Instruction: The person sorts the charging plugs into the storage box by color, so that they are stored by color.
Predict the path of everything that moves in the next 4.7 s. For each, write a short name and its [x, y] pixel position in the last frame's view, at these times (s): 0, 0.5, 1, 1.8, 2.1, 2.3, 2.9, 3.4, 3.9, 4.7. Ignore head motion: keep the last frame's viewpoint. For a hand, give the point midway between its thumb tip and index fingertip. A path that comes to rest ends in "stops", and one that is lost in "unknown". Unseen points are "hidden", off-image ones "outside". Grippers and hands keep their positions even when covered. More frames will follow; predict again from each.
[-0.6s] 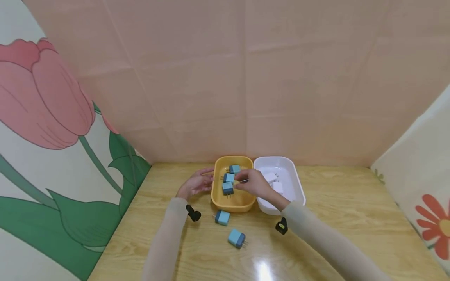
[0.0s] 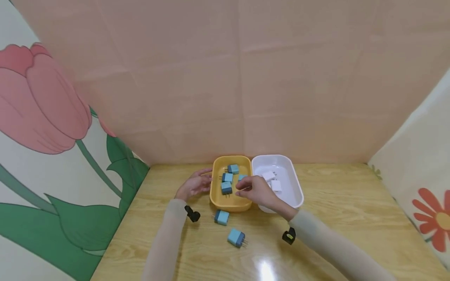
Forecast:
right hand: [244, 192] [248, 203] [248, 215] [248, 231] [246, 236] [245, 238] stops

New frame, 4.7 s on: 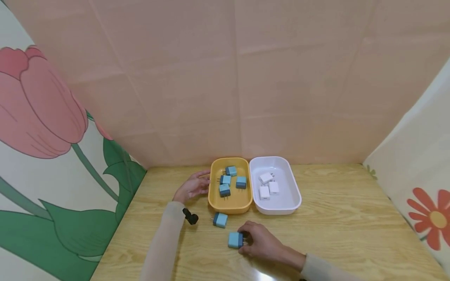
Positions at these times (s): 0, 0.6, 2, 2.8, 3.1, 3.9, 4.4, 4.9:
blue charging plug: [236, 240] [237, 239] [239, 230] [238, 217] [239, 214] [241, 207] [241, 204] [240, 198]
right hand: [246, 243] [248, 241] [251, 230] [251, 219] [252, 214] [255, 207] [254, 205] [252, 199]

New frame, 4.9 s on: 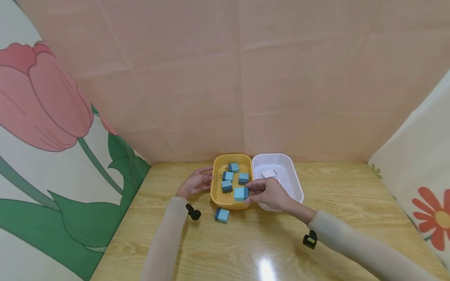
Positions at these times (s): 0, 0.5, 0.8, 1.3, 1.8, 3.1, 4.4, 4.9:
blue charging plug: [241, 194] [239, 186] [240, 182] [240, 179] [240, 178] [236, 180] [240, 196] [240, 196]
right hand: [254, 195] [252, 187] [252, 183] [252, 180] [251, 180] [247, 181] [244, 187] [241, 195]

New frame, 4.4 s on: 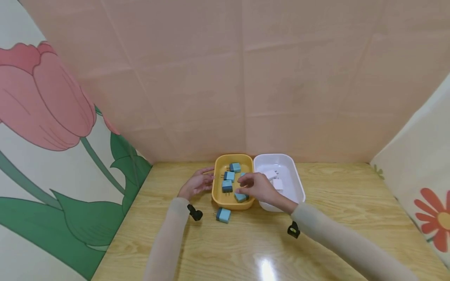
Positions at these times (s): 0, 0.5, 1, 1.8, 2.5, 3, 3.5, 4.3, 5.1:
right hand: [245, 187] [242, 195] [240, 202] [234, 216] [235, 221] stops

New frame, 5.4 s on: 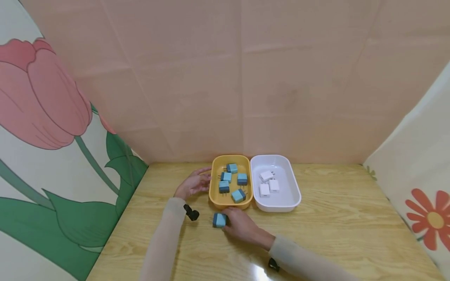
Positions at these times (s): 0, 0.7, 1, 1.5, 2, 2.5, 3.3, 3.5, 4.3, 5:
blue charging plug: [219, 220] [220, 226] [221, 229] [222, 228] [222, 224] [225, 219] [233, 201] [233, 197] [230, 193] [229, 188]
right hand: [231, 225] [231, 227] [232, 230] [233, 230] [235, 225] [238, 219] [246, 201] [245, 197] [241, 194] [241, 189]

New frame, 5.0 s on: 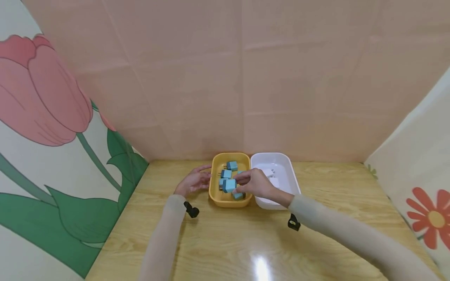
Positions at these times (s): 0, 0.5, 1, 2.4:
blue charging plug: [229, 185] [230, 183] [225, 184] [224, 196]

